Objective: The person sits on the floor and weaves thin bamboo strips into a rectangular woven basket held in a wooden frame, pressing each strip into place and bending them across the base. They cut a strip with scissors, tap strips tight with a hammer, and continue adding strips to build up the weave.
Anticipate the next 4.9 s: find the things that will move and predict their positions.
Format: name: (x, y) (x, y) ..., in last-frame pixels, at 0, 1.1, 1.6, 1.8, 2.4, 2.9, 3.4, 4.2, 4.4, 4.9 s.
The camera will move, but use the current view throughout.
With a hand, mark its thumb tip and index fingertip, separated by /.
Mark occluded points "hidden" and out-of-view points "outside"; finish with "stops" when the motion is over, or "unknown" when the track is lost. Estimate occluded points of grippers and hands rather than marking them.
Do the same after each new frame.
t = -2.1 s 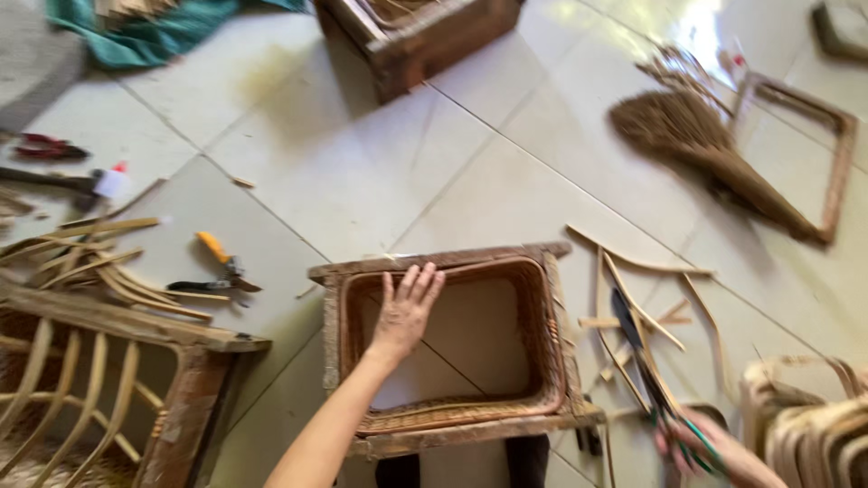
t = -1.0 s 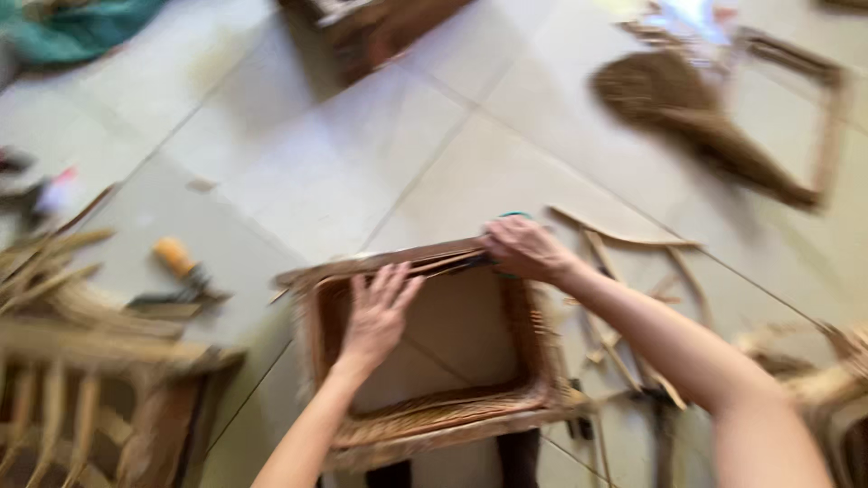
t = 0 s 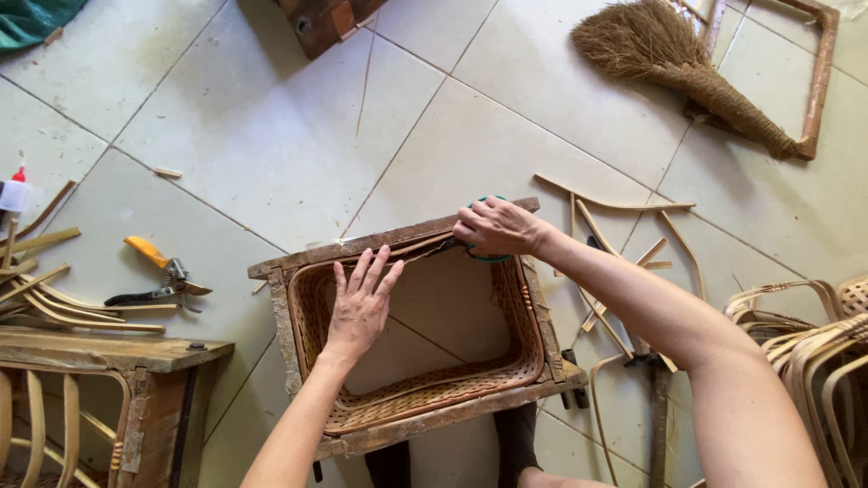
green-handled scissors: (464, 241) (446, 248) (439, 249) (439, 250) (424, 253) (422, 253) (411, 255) (389, 259) (386, 257) (375, 260)
left hand: (383, 295)/(399, 262) (368, 297)/(384, 262) (354, 296)/(371, 262) (355, 297)/(371, 263) (358, 296)/(369, 269) (346, 287)/(360, 261) (348, 289)/(361, 263) (333, 288)/(343, 262) (333, 288)/(343, 263) (326, 284)/(327, 256)
right hand: (472, 250)/(468, 226) (462, 245)/(460, 231) (448, 242)/(450, 234) (451, 250)/(450, 231) (443, 254)/(439, 236) (437, 246)/(436, 236) (425, 253)/(426, 239) (406, 254)/(405, 246) (406, 252)/(406, 245) (394, 256)/(395, 245)

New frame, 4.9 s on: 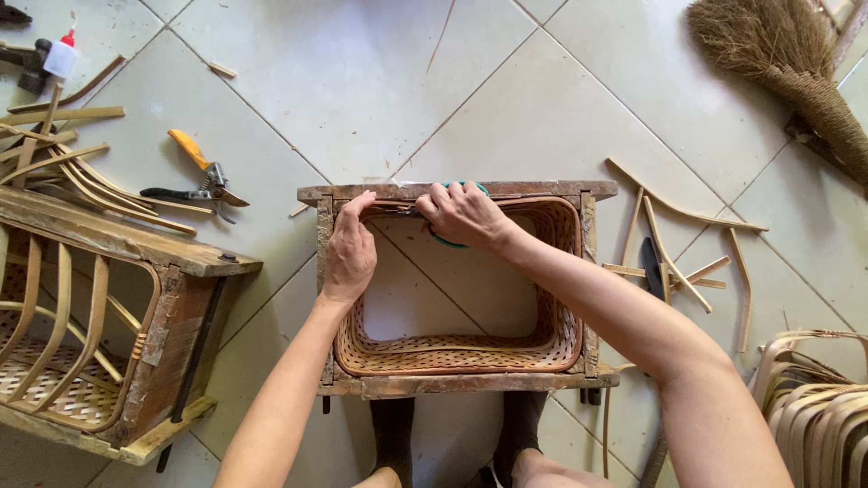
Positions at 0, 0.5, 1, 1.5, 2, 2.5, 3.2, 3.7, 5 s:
green-handled scissors: (420, 211) (435, 211) (660, 207) (658, 260) stops
wooden-handled knife: (656, 287) (656, 287) (656, 287) (656, 287) (656, 287) (656, 287) (656, 287) (656, 287) (606, 387)
left hand: (360, 225)/(368, 196) (348, 224)/(360, 197) (448, 291)/(459, 283) (433, 212)/(434, 204) (431, 209)/(435, 205) (432, 218)/(441, 170) (422, 377)/(424, 365) (424, 401)/(422, 366) (467, 375)/(466, 364)
right hand: (431, 212)/(436, 200) (449, 208)/(447, 193) (638, 200)/(660, 198) (606, 208)/(610, 199) (472, 214)/(463, 201) (465, 207)/(462, 176) (451, 376)/(449, 362) (617, 347)/(622, 339) (536, 384)/(522, 352)

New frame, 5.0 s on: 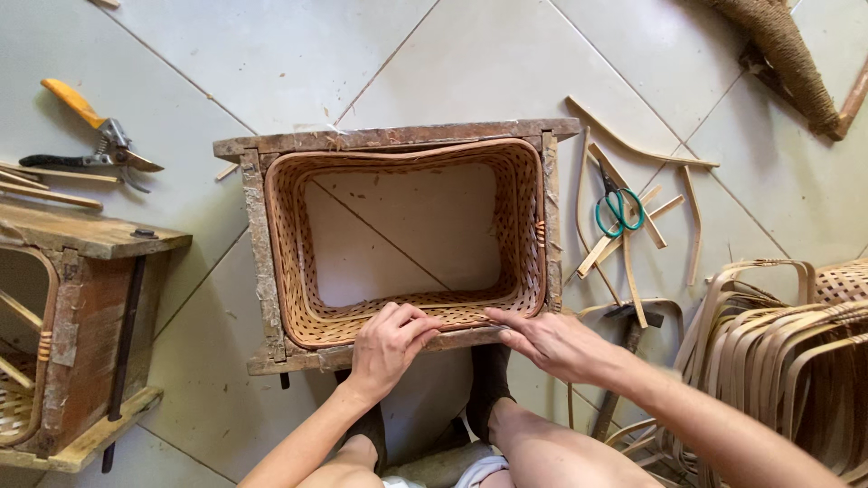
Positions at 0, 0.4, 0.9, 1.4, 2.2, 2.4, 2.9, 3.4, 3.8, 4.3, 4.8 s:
wooden-handled knife: (576, 346) (590, 336) (589, 342) (558, 366) (439, 349) (432, 348) (427, 360) (480, 313) (578, 342) (578, 366) (578, 366)
thin bamboo rim hoop: hidden hidden hidden hidden hidden hidden hidden hidden hidden (789, 399) (759, 357)
left hand: (435, 334)/(433, 323) (438, 335)/(435, 325) (438, 335)/(433, 326) (432, 341)/(435, 327) (334, 362)/(332, 327) (336, 364)/(340, 324) (340, 360)/(344, 322) (357, 369)/(361, 319) (340, 337)/(346, 305) (320, 314)/(328, 284) (356, 324)/(353, 299)
right hand: (503, 336)/(488, 306) (501, 336)/(485, 313) (503, 347)/(487, 314) (502, 360)/(485, 317) (394, 356)/(368, 325) (380, 348)/(360, 324) (388, 353)/(368, 320) (465, 318)/(448, 277) (554, 304)/(568, 291) (725, 391)/(738, 382) (610, 334)/(598, 317)

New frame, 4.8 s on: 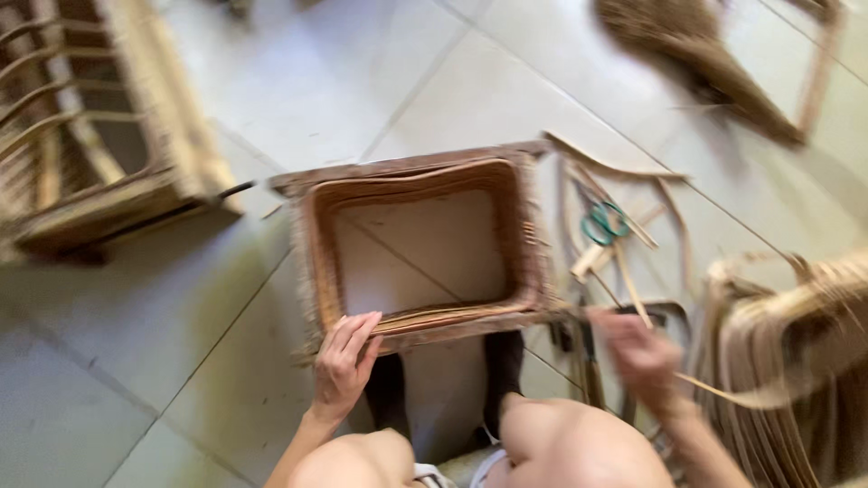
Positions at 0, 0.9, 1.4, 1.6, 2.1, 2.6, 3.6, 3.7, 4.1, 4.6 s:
thin bamboo rim hoop: (759, 339) (461, 229) (453, 236) (454, 239) (440, 248) (430, 237) (424, 243) (423, 246) (430, 241) (442, 230)
left hand: (379, 338)/(376, 314) (384, 353)/(370, 329) (379, 372)/(370, 334) (390, 361)/(368, 337) (383, 366)/(360, 341) (380, 371)/(357, 346) (375, 368)/(348, 345) (374, 367)/(347, 345) (380, 361)/(354, 335) (392, 342)/(366, 318)
right hand: (618, 335)/(603, 318) (441, 333)/(423, 323) (432, 336)/(416, 329) (434, 340)/(415, 333) (560, 200)/(569, 196) (534, 175)/(544, 179) (549, 331)/(529, 300) (548, 334)/(530, 308) (543, 333)/(530, 304) (543, 317)/(536, 295)

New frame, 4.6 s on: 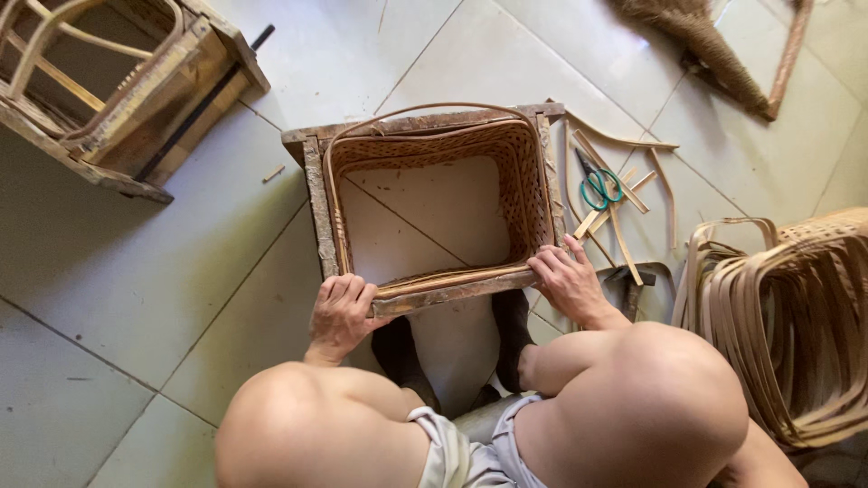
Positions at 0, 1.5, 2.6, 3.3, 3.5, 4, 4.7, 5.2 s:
thin bamboo rim hoop: (442, 198) (440, 224) (443, 235) (449, 234) (451, 236) (455, 237) (435, 232) (436, 229)
left hand: (395, 310)/(368, 287) (397, 357)/(377, 331) (331, 251)/(306, 249) (429, 199)/(449, 160) (433, 203)/(449, 176) (446, 206)/(457, 179) (426, 195)/(443, 173) (429, 190)/(445, 167)
right hand: (538, 283)/(532, 261) (336, 272)/(344, 264) (446, 202)/(440, 195) (461, 220)/(448, 200) (380, 289)/(376, 261) (341, 272)/(347, 260) (412, 268)/(406, 250) (549, 233)/(565, 214)

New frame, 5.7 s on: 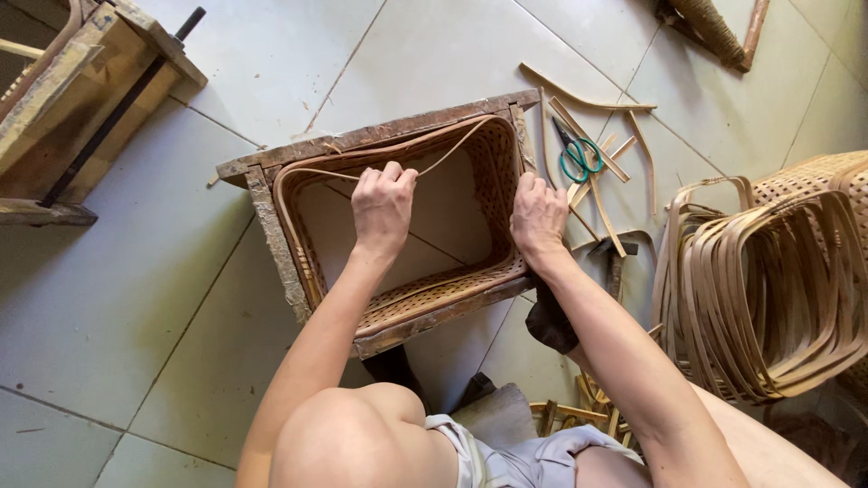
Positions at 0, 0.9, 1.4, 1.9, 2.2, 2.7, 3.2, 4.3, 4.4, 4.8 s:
thin bamboo rim hoop: (404, 222) (412, 226) (423, 229) (423, 229) (423, 222) (421, 200) (441, 206) (426, 231) (426, 234) (399, 245)
left hand: (409, 178)/(408, 179) (380, 181)/(384, 171) (295, 208)/(264, 207) (305, 266)/(258, 237) (328, 287)/(292, 248) (325, 250)/(305, 220) (351, 282)/(310, 232) (326, 344)/(317, 328) (322, 348)/(316, 329) (376, 270)/(386, 206)
right hand: (526, 202)/(527, 187) (419, 188)/(402, 158) (408, 195)/(397, 189) (404, 188)/(392, 180) (429, 167)/(403, 149) (540, 226)/(526, 216) (318, 234)/(331, 235) (431, 317)/(431, 310) (431, 319)/(431, 312) (395, 345)/(404, 327)

